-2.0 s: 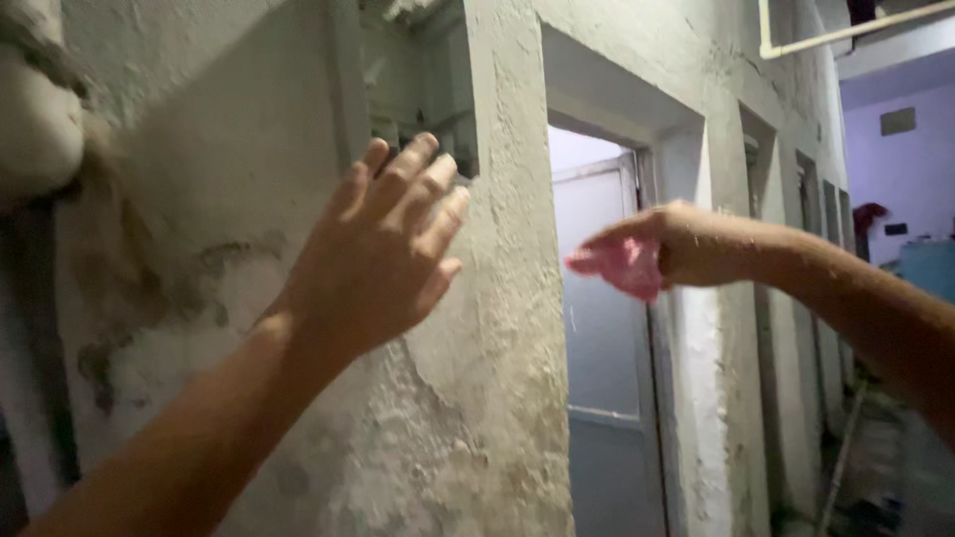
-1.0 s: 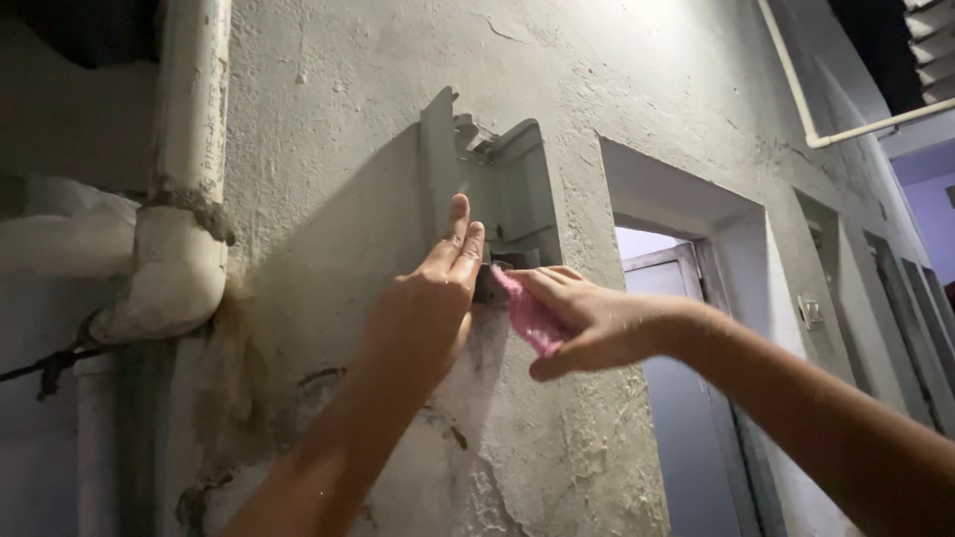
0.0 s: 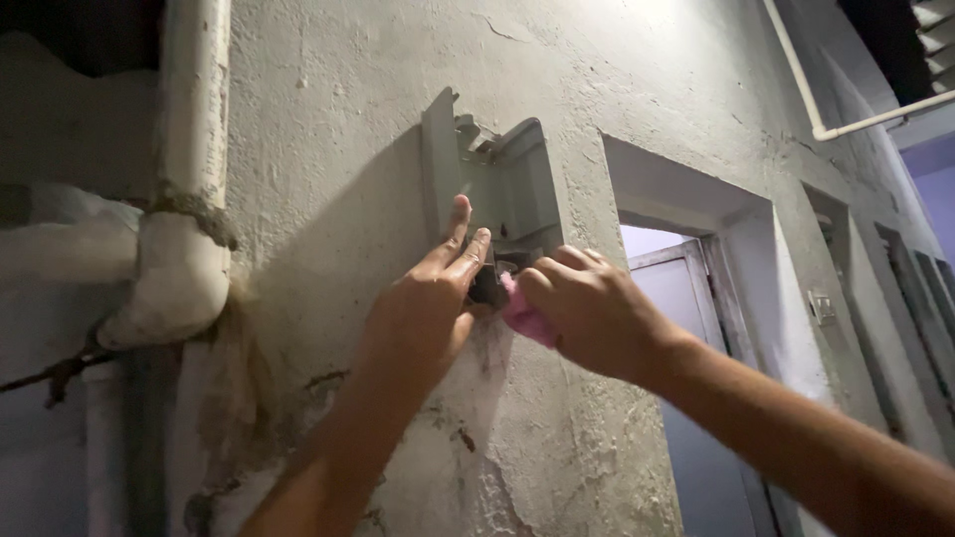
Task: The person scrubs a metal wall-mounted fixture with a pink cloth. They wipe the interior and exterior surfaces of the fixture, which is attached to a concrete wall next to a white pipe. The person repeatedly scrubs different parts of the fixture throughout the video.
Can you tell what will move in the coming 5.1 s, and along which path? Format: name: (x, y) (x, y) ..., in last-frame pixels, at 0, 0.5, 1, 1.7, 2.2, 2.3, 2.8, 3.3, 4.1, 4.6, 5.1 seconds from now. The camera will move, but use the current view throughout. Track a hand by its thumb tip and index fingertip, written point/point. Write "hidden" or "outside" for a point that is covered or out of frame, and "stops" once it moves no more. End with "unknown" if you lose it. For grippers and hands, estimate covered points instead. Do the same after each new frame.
pink cloth: (525, 313) (529, 224) (499, 244) (481, 203) (476, 211) (475, 212) (543, 263) (662, 517) outside outside outside
left hand: (458, 313)/(484, 228) (483, 314)/(481, 230) (456, 304)/(484, 230) (455, 305)/(482, 249) (453, 303)/(481, 239) (452, 301)/(482, 237) (444, 298)/(477, 239) (487, 316)/(479, 283) outside outside outside
right hand: (503, 308)/(524, 297) (526, 227)/(521, 205) (509, 245)/(472, 239) (489, 213)/(478, 202) (486, 230)/(493, 216) (488, 229)/(495, 217) (553, 263)/(540, 253) outside outside outside outside

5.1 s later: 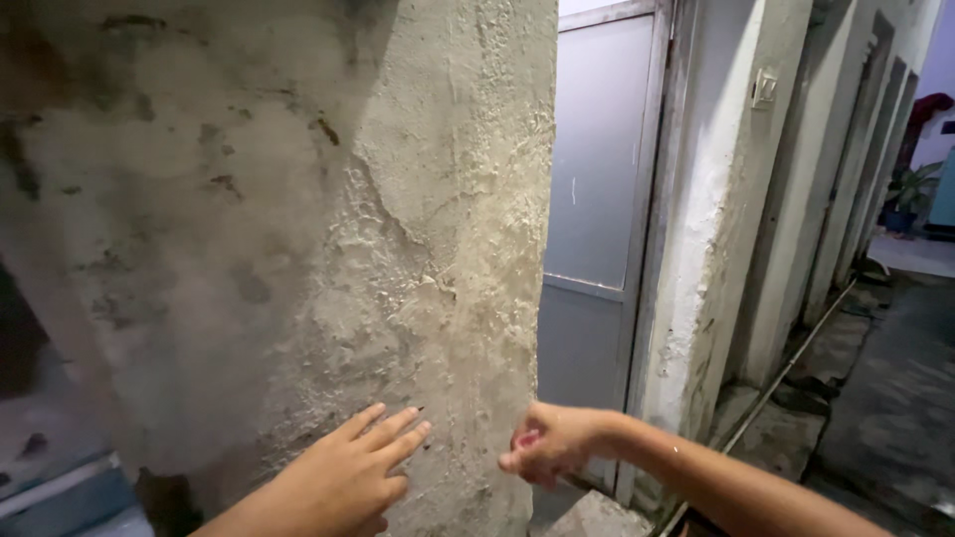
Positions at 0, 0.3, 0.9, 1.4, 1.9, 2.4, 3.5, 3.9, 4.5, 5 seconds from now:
pink cloth: (525, 440) (498, 409) outside outside outside outside (426, 366) (425, 353) (412, 165) outside
left hand: (377, 529)/(385, 491) outside/(360, 524) (291, 259)/(309, 192) (311, 28)/outside (318, 42)/outside (334, 46)/outside (494, 530)/(451, 507) (471, 449)/(440, 436) (386, 223)/(367, 209) outside
right hand: (502, 465)/(531, 478) (475, 442)/(518, 449) (444, 26)/(431, 36) outside outside outside (424, 365)/(424, 347) (406, 358)/(405, 334) (518, 288)/(517, 283) outside

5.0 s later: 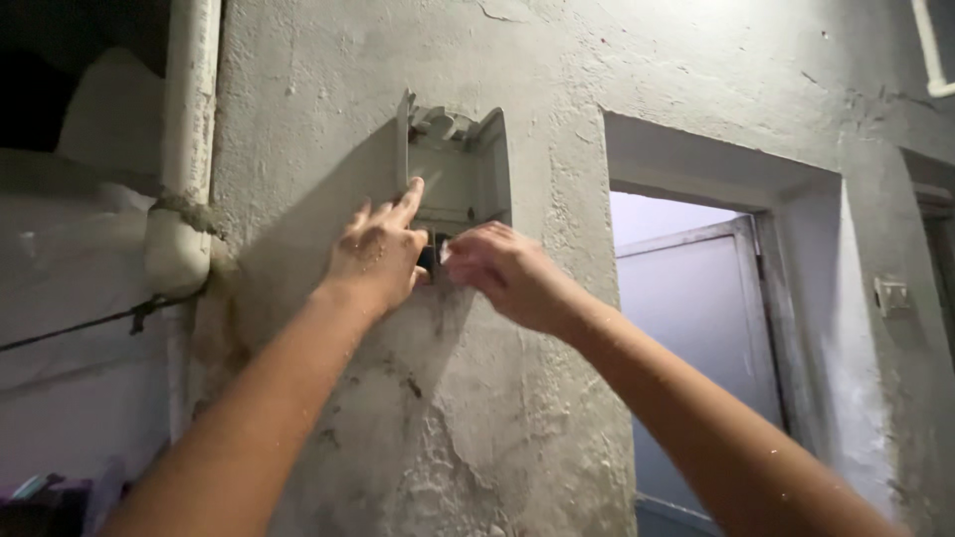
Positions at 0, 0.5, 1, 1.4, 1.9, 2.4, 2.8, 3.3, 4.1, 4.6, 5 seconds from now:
pink cloth: (460, 264) (464, 262) (499, 138) (504, 182) (510, 136) (430, 144) (431, 138) (451, 180) (432, 188) (438, 181) (446, 173)
left hand: (420, 278)/(422, 238) (428, 278)/(425, 263) (416, 282)/(412, 269) (424, 283)/(415, 265) (416, 274)/(419, 263) (417, 273)/(423, 257) (416, 272)/(422, 254) (411, 273)/(418, 266) stops
right hand: (458, 274)/(457, 252) (466, 289)/(480, 277) (503, 147)/(515, 129) (493, 195)/(502, 181) (497, 148)/(520, 133) (441, 146)/(434, 120) (434, 162)/(423, 140) (462, 194)/(450, 182) (447, 204)/(428, 199) (445, 194)/(442, 197) (450, 184)/(449, 184)

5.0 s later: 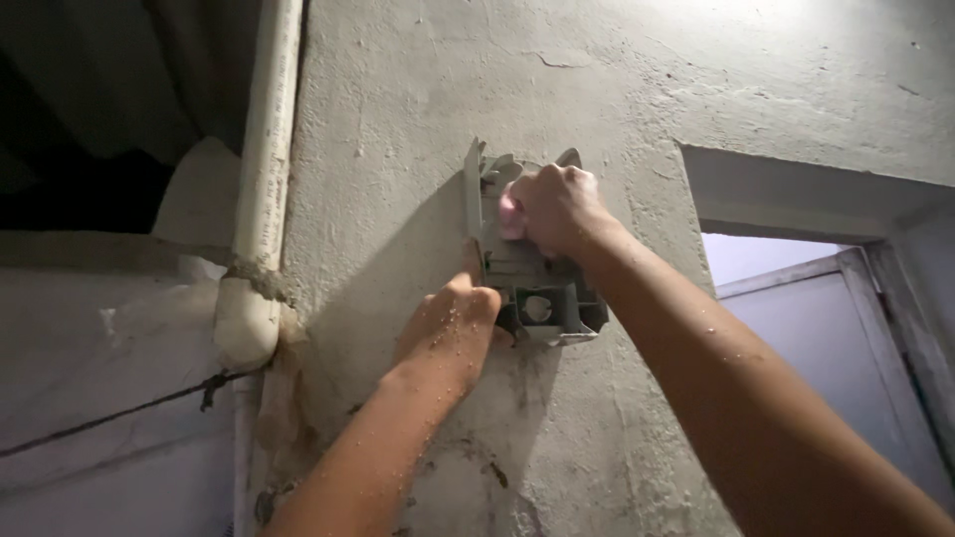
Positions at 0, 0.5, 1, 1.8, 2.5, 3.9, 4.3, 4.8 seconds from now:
pink cloth: (510, 213) (520, 251) (508, 275) (541, 235) (541, 302) (539, 306) (537, 313) (607, 355)
left hand: (489, 328)/(487, 321) (492, 325)/(487, 311) (497, 329)/(491, 307) (498, 283)/(479, 270) (494, 310)/(502, 300) (490, 318)/(497, 300) (496, 309)/(502, 299) (505, 317)/(506, 297)
right hand: (515, 225)/(514, 224) (528, 255)/(532, 260) (513, 275)/(510, 281) (520, 228)/(568, 272) (535, 316)/(546, 312) (546, 308)/(553, 306) (554, 309)/(559, 302) (629, 321)/(622, 310)

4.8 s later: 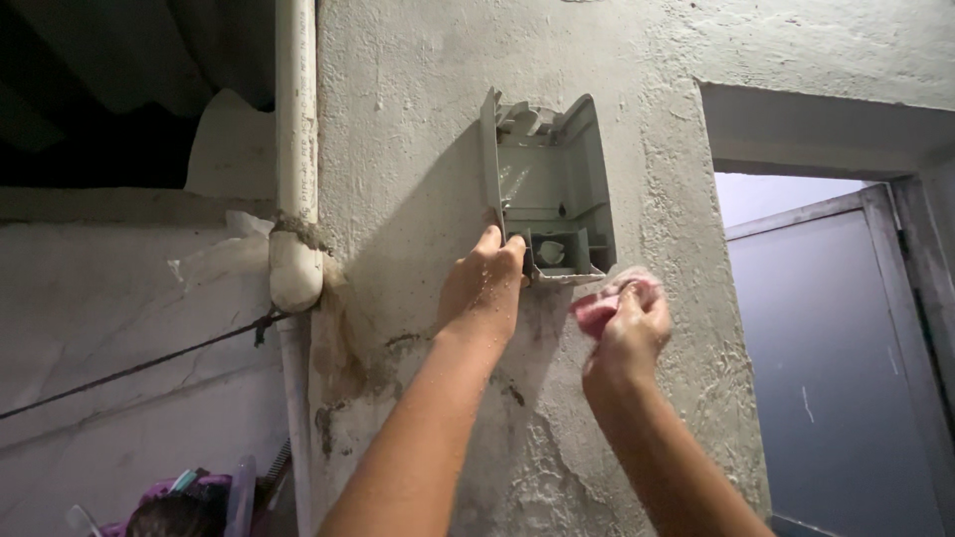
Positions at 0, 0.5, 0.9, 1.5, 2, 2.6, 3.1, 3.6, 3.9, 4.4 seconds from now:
pink cloth: (606, 304) (594, 273) (674, 235) (591, 227) (595, 219) (660, 256) (629, 156) (635, 271) (625, 137) (622, 236)
left hand: (516, 273)/(516, 256) (511, 270)/(516, 262) (517, 274)/(517, 259) (514, 274)/(521, 252) (523, 281)/(522, 232) (670, 235)/(605, 188) (617, 288)/(625, 192) (608, 288)/(609, 196) (605, 286)/(619, 190) (604, 286)/(603, 181)
right hand: (626, 274)/(621, 265) (583, 258)/(581, 262) (688, 197)/(694, 191) (596, 227)/(595, 215) (614, 187)/(600, 207) (662, 235)/(638, 224) (632, 152)/(631, 126) (642, 240)/(628, 238) (630, 131)/(619, 127) (624, 217)/(606, 224)

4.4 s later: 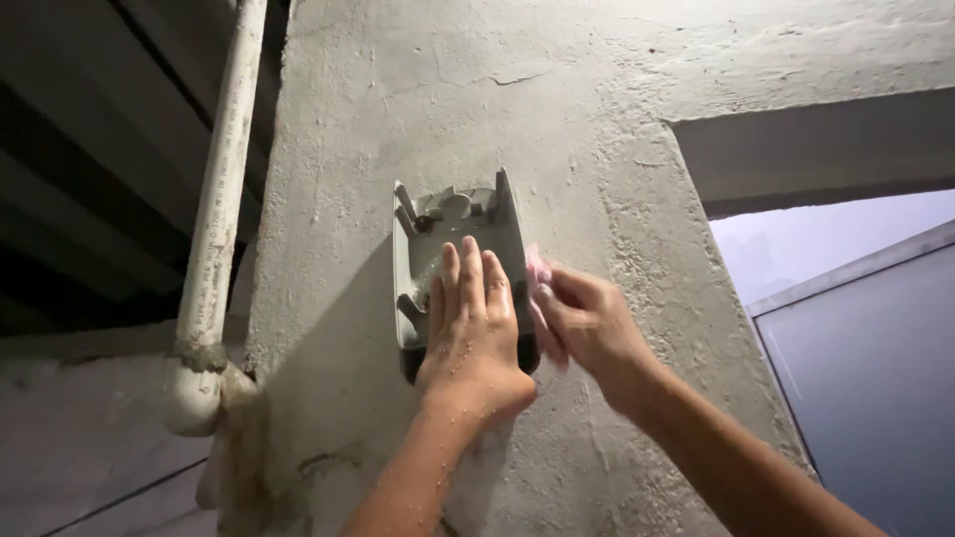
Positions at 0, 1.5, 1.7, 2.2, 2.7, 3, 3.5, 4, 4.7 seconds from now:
pink cloth: (543, 306) (533, 282) (502, 177) (400, 280) (404, 241) (412, 259) (370, 192) (383, 179) (375, 173)
left hand: (517, 377)/(489, 244) (523, 372)/(378, 262) (517, 359)/(362, 273) (518, 378)/(365, 282) (499, 370)/(370, 283) (499, 366)/(366, 285) (464, 348)/(372, 284) (464, 360)/(376, 292) (478, 367)/(345, 293)
right hand: (536, 282)/(522, 294) (526, 244)/(537, 259) (500, 188)/(519, 167) (423, 300)/(419, 295) (413, 246)/(416, 249) (397, 240)/(418, 257) (350, 210)/(378, 201) (378, 214)/(406, 192) (359, 175)/(384, 185)

